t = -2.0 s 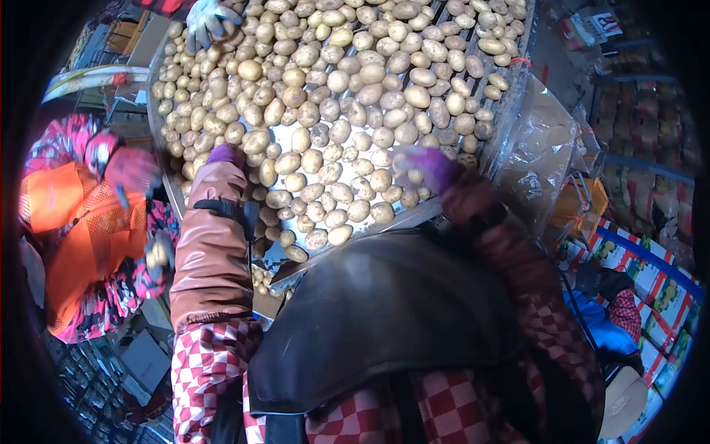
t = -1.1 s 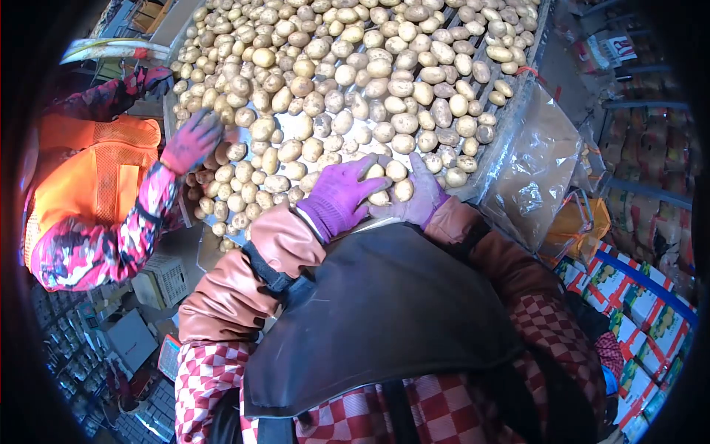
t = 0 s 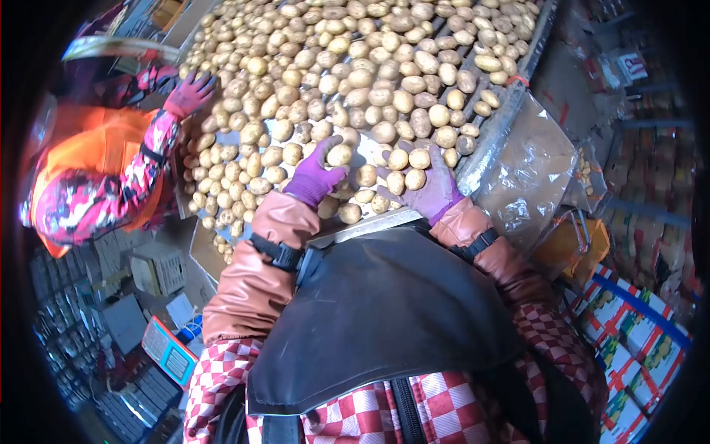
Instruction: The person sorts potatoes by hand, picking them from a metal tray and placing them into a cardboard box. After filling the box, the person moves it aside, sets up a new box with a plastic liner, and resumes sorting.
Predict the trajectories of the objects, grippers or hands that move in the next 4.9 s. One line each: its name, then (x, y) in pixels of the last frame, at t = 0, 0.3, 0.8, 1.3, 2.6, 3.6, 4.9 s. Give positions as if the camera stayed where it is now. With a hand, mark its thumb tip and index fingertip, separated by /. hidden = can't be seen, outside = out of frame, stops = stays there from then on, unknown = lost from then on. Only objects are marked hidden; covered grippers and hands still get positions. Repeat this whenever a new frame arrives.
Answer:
handful of potatoes: (407, 170) (329, 224) (225, 300) hidden hidden hidden hidden
left hand: (347, 171)/(343, 142) (323, 235)/(315, 204) (227, 305)/(219, 292) (277, 320)/(276, 314) (272, 270)/(260, 260) (247, 227)/(244, 213) (250, 318)/(244, 318)
right hand: (432, 144)/(396, 142) (334, 196)/(314, 206) (213, 298)/(221, 282) (257, 265)/(263, 255) (280, 237)/(271, 221) (283, 237)/(275, 221) (286, 236)/(278, 221)

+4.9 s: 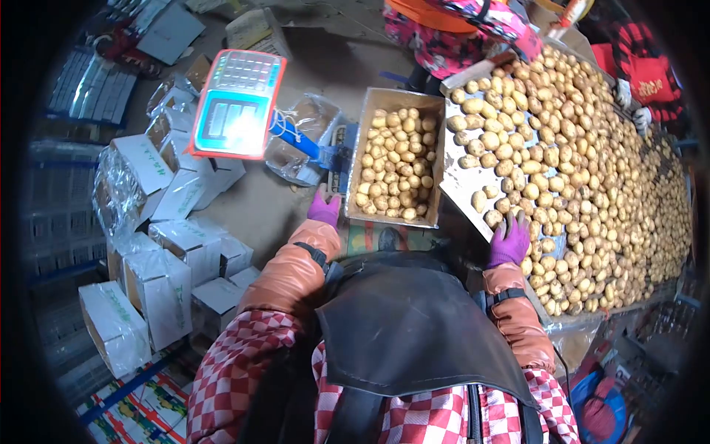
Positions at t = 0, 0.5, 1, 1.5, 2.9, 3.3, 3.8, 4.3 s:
left hand: (337, 196)/(325, 186) (330, 193)/(317, 179) (337, 186)/(323, 171) (333, 186)/(322, 169) (311, 239)/(312, 214) (308, 215)/(293, 204) (335, 218)/(318, 207) (343, 253)/(323, 240)
right hand: (501, 225)/(511, 213) (542, 279)/(547, 266) (550, 292)/(561, 286) (553, 285)/(560, 283) (523, 237)/(517, 233) (565, 240)/(572, 235) (555, 230)/(563, 225) (570, 222)/(558, 203)

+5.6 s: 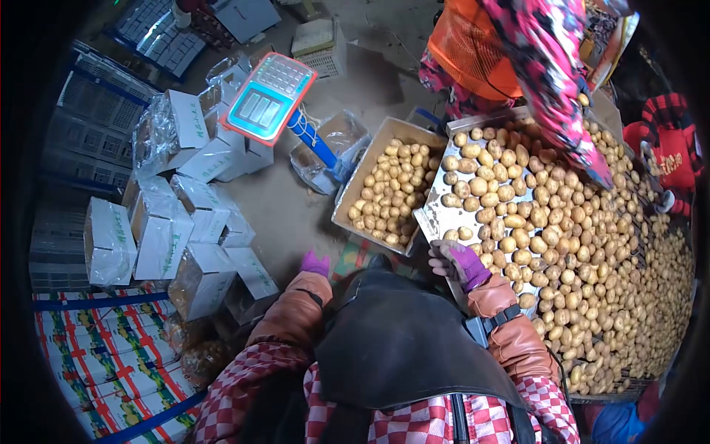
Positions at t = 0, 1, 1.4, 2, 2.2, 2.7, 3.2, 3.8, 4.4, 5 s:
clear plastic box liner: (393, 186) (393, 187) (386, 176) (390, 183) (397, 171) (401, 172) (393, 183) stops
left hand: (328, 256)/(312, 248) (337, 228)/(340, 226) (338, 158)/(338, 155) (376, 163)/(380, 160) (384, 183)/(390, 183) (417, 132)/(421, 121) (375, 193)/(362, 176) (326, 267)/(326, 262) (266, 299)/(268, 300) (247, 325)/(248, 326)
right hand: (444, 248)/(435, 245) (448, 240)/(444, 241) (409, 258)/(410, 257) (403, 241)/(417, 243) (374, 220)/(376, 217) (374, 224)/(377, 224) (447, 199)/(451, 187) (439, 271)/(457, 239) (434, 269)/(458, 243) (391, 248)/(414, 221)

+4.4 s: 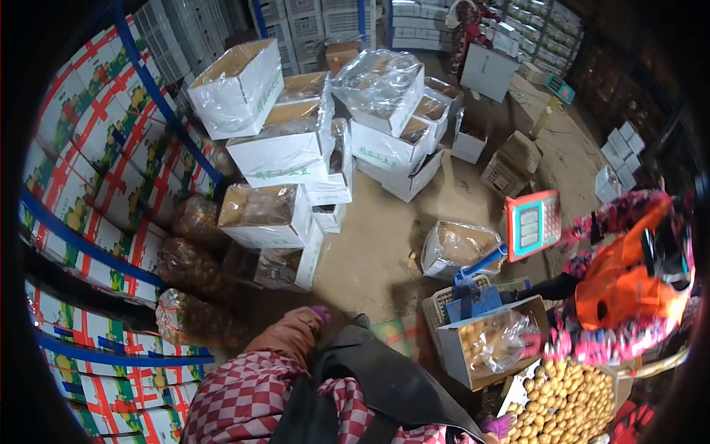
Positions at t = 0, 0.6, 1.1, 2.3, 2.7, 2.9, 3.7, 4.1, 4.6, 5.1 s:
empty white cardboard box with plastic liner: (236, 89) (236, 89) (236, 89) (247, 87) (284, 45) (323, 84) (486, 327) (498, 334) (515, 346) (512, 341)
left hand: (332, 316)/(330, 316) (284, 309)/(281, 309) (190, 112)/(179, 106) (205, 82)/(202, 79) (218, 28)/(222, 20) (249, 33)/(259, 25) (469, 294)/(471, 287) (465, 322)/(468, 315) (483, 343)/(491, 336) (497, 334)/(506, 320)
right hand: (486, 416)/(511, 412) (481, 386)/(507, 381) unknown

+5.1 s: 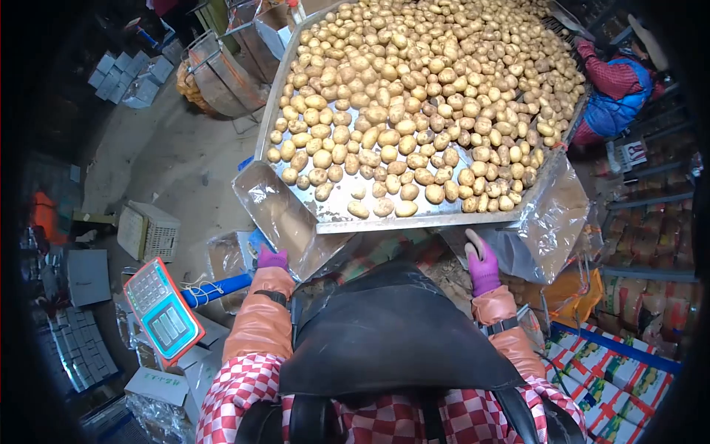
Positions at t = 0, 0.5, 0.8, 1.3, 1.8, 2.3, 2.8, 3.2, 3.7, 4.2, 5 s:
empty white cardboard box with plastic liner: (286, 220) (266, 196) stops
brownish potato: hidden hidden hidden (397, 177) (394, 155) hidden hidden hidden hidden hidden hidden
yellow potato: hidden hidden hidden (456, 122) (513, 158) hidden hidden hidden hidden hidden hidden
pale round potato: hidden hidden hidden hidden hidden hidden (501, 173) (481, 173) (547, 246) hidden hidden
left hand: (284, 249)/(267, 241) (372, 167)/(371, 155) (369, 168)/(370, 155) (400, 184)/(400, 167) (393, 164)/(396, 143) (405, 169)/(409, 145) (489, 161)/(483, 143) (378, 169)/(377, 159) (337, 164)/(325, 142) (372, 126)/(375, 102) (375, 147)/(373, 141)
right hand: (468, 249)/(469, 233) (441, 213)/(439, 190) (444, 215)/(439, 190) (454, 141)/(457, 126) (523, 159)/(515, 149) (600, 271)/(601, 270) (514, 162)/(498, 152) (493, 171)/(480, 164) (552, 230)/(551, 229) (462, 128)/(453, 125) (447, 126)/(436, 130)

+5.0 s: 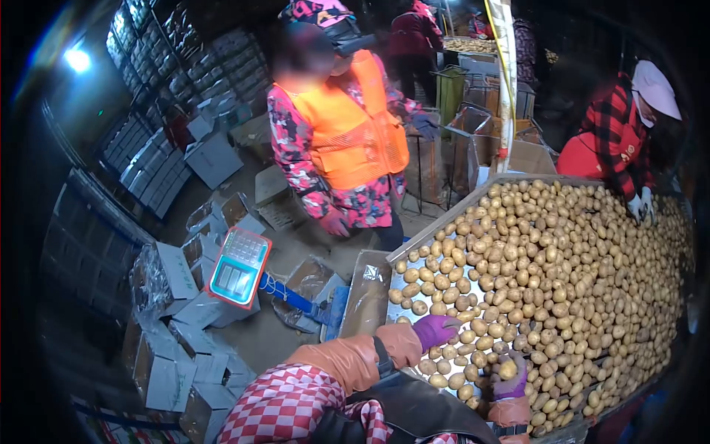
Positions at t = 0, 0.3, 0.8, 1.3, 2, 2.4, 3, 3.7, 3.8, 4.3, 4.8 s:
yellow potato: (507, 370) (553, 439) hidden hidden hidden hidden hidden hidden hidden hidden hidden
left hand: (456, 332)/(461, 326) (426, 283)/(433, 272) (456, 333)/(461, 330) (310, 396)/(450, 401) (353, 236)/(389, 224) (370, 239)/(406, 226) (454, 406)/(611, 320) outside/(616, 422) (570, 434)/(646, 376) (388, 244)/(415, 238) (446, 308)/(447, 294)
right hand: (514, 356)/(506, 352) (567, 420)/(566, 411) (540, 443)/(541, 432) (533, 412)/(535, 400) (588, 425)/(589, 402) (584, 415)/(581, 395) (565, 398)/(564, 374) (560, 398)/(559, 377) (560, 400)/(560, 379) (582, 397)/(579, 371) (548, 381)/(539, 363)

